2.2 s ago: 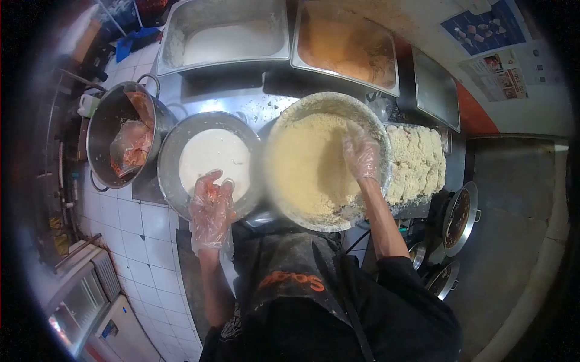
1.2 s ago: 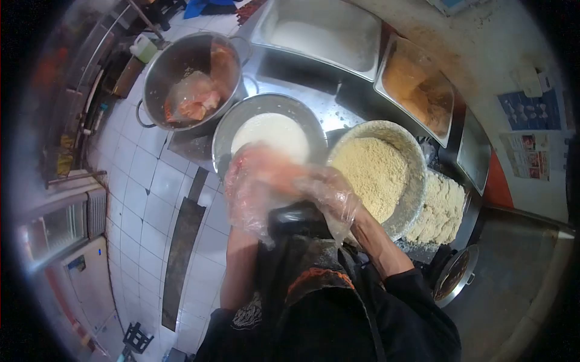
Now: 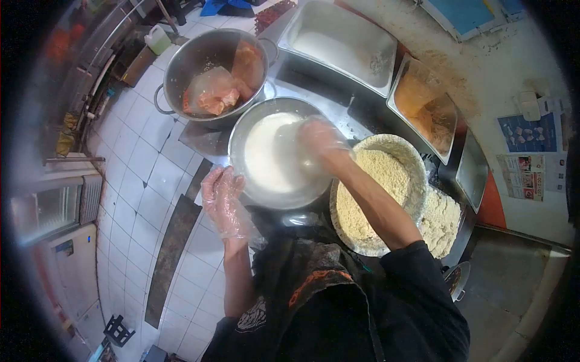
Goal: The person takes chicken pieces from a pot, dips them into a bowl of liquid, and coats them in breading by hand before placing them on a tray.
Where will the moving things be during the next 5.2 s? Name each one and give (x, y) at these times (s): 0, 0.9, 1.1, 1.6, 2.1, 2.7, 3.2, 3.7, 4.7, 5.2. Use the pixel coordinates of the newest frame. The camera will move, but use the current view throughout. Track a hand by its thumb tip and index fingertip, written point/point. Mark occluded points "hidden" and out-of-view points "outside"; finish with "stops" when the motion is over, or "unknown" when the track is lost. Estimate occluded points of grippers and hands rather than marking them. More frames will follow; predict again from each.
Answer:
chicken piece: (301, 145) (287, 160) (319, 162) (370, 185) (368, 183) (377, 186) (365, 176) (376, 177) (380, 186) (390, 178)
left hand: (226, 172)/(220, 165) (239, 166)/(231, 157) (252, 164)/(239, 150) (332, 163)/(325, 152) (362, 211)/(349, 203) (385, 196)/(364, 179) (371, 190)/(376, 174) (380, 191)/(383, 174) (376, 164)/(376, 157) (397, 174)/(401, 160)
right hand: (302, 134)/(308, 131) (297, 150)/(302, 153) (329, 158)/(327, 161) (359, 191)/(361, 191) (370, 205)/(368, 211) (385, 207)/(378, 198) (352, 167)/(352, 157) (378, 170)/(374, 155) (409, 171)/(405, 176) (406, 148)/(398, 153)

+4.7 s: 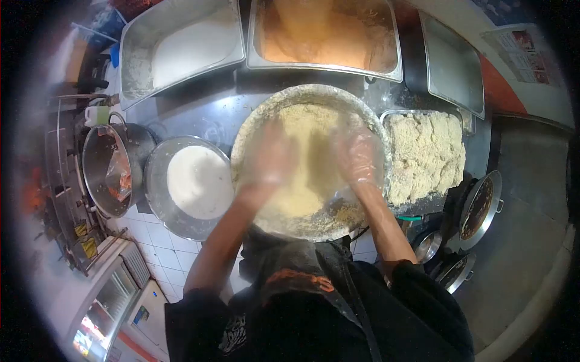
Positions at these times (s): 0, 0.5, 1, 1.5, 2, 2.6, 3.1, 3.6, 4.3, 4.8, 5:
chicken piece: (306, 163) (303, 157) (289, 153) (283, 160) (276, 166) (313, 154) (317, 155) (334, 173) (439, 172) (439, 180) (437, 170)
left hand: (288, 140)/(286, 129) (307, 149)/(310, 123) (304, 173)/(306, 151) (295, 176)/(298, 156) (286, 188)/(287, 170) (293, 185)/(284, 161) (295, 205)/(291, 180) (284, 199)/(277, 181) (283, 194)/(278, 176) stops
right hand: (332, 128)/(338, 130) (289, 117)/(299, 118) (262, 144)/(267, 129) (261, 154)/(261, 136) (246, 161)/(251, 136) (309, 145)/(318, 133) (301, 152)/(314, 145) (334, 182)/(347, 168) (447, 180)/(442, 175) (434, 187)/(439, 190) (417, 173)/(429, 167)

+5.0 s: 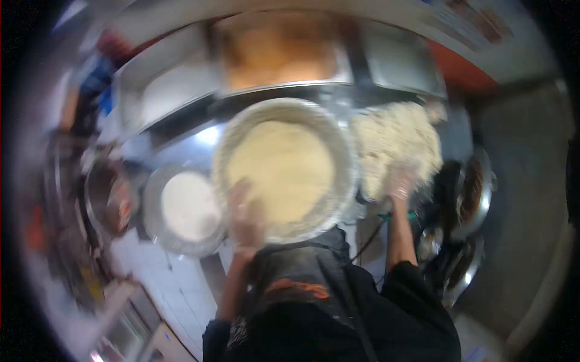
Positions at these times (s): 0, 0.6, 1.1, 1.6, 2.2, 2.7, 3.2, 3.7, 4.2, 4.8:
chicken piece: hidden (123, 199) (129, 207) (125, 194) (97, 211) (160, 217) (173, 207) (200, 197) (170, 209) (168, 221)
left hand: (257, 198)/(250, 182) (120, 205)/(116, 203) (117, 205)/(118, 207) (131, 192)/(127, 190) (96, 216)/(95, 205) (148, 224)/(147, 210) (146, 256)/(144, 251) (152, 260)/(151, 254) (150, 256)/(150, 250) (151, 255)/(147, 245)
right hand: (394, 167)/(404, 157) (374, 144)/(395, 132) (298, 156)/(318, 126) (238, 173)/(254, 137) (165, 209)/(171, 188) (171, 219)/(176, 210) (166, 209)/(165, 203) (192, 197)/(192, 192) (158, 205)/(170, 195) (171, 219)/(172, 216)

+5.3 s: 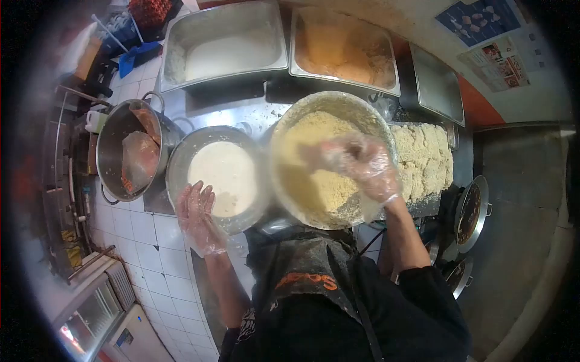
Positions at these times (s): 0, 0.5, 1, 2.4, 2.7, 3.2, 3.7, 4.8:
chicken piece: (317, 156) (325, 157) (329, 161) (313, 154) (320, 154) (331, 155) (331, 160) (338, 161)
left hand: (195, 191)/(187, 184) (319, 192)/(307, 176) (333, 183)/(302, 168) (321, 172)/(322, 163) (330, 163)/(332, 155) (344, 170)/(342, 159) (346, 176)/(343, 161) (339, 159)/(334, 140)
right hand: (328, 155)/(325, 142) (345, 157)/(348, 152) (344, 166)/(342, 174) (295, 148)/(294, 141) (306, 153)/(304, 139) (319, 150)/(316, 140) (314, 156)/(311, 143) (339, 134)/(338, 137)

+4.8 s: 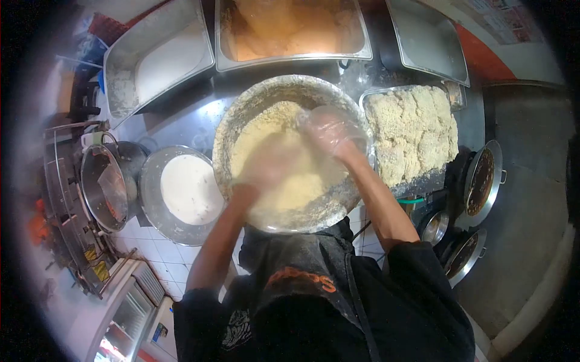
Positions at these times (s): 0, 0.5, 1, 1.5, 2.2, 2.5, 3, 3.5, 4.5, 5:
chicken piece: (297, 156) (288, 159) (283, 152) (274, 147) (291, 141) (293, 149) (319, 163) (319, 156) (422, 155) (416, 155)
left hand: (297, 155)/(292, 129) (307, 174)/(310, 158) (301, 166)/(302, 154) (283, 171)/(283, 153) (304, 167)/(300, 156) (312, 171)/(309, 158) (280, 184)/(270, 158) (274, 186)/(274, 163) (264, 182)/(259, 159) (263, 180)/(257, 157)
right hand: (296, 122)/(302, 122) (270, 154)/(269, 137) (270, 146)/(266, 127) (251, 145)/(250, 127) (278, 133)/(273, 117) (272, 139)/(276, 122) (321, 154)/(326, 155) (306, 153)/(312, 154) (431, 149)/(428, 143) (419, 166)/(420, 163)

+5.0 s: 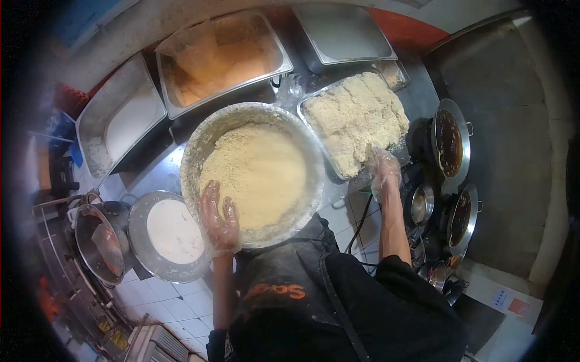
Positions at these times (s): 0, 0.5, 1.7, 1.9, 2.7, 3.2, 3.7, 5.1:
chicken piece: hidden hidden hidden hidden (108, 255) (77, 261) (124, 248) (166, 240)
clear plastic bag: (108, 247) (108, 247) (122, 237) (122, 240) (114, 246) (104, 244) stops
left hand: (228, 201)/(217, 182) (200, 218)/(185, 204) (117, 233)/(115, 234) (112, 241)/(110, 242) (104, 249)/(103, 243) (69, 263)/(74, 265) (111, 264)/(110, 244) (164, 269)/(161, 242)
right hand: (375, 148)/(376, 146) (354, 143)/(364, 128) (318, 147)/(335, 126) (307, 145)/(327, 121) (241, 155)/(260, 116) (235, 159)/(252, 120) (142, 247)/(141, 232) (168, 239)/(171, 229)

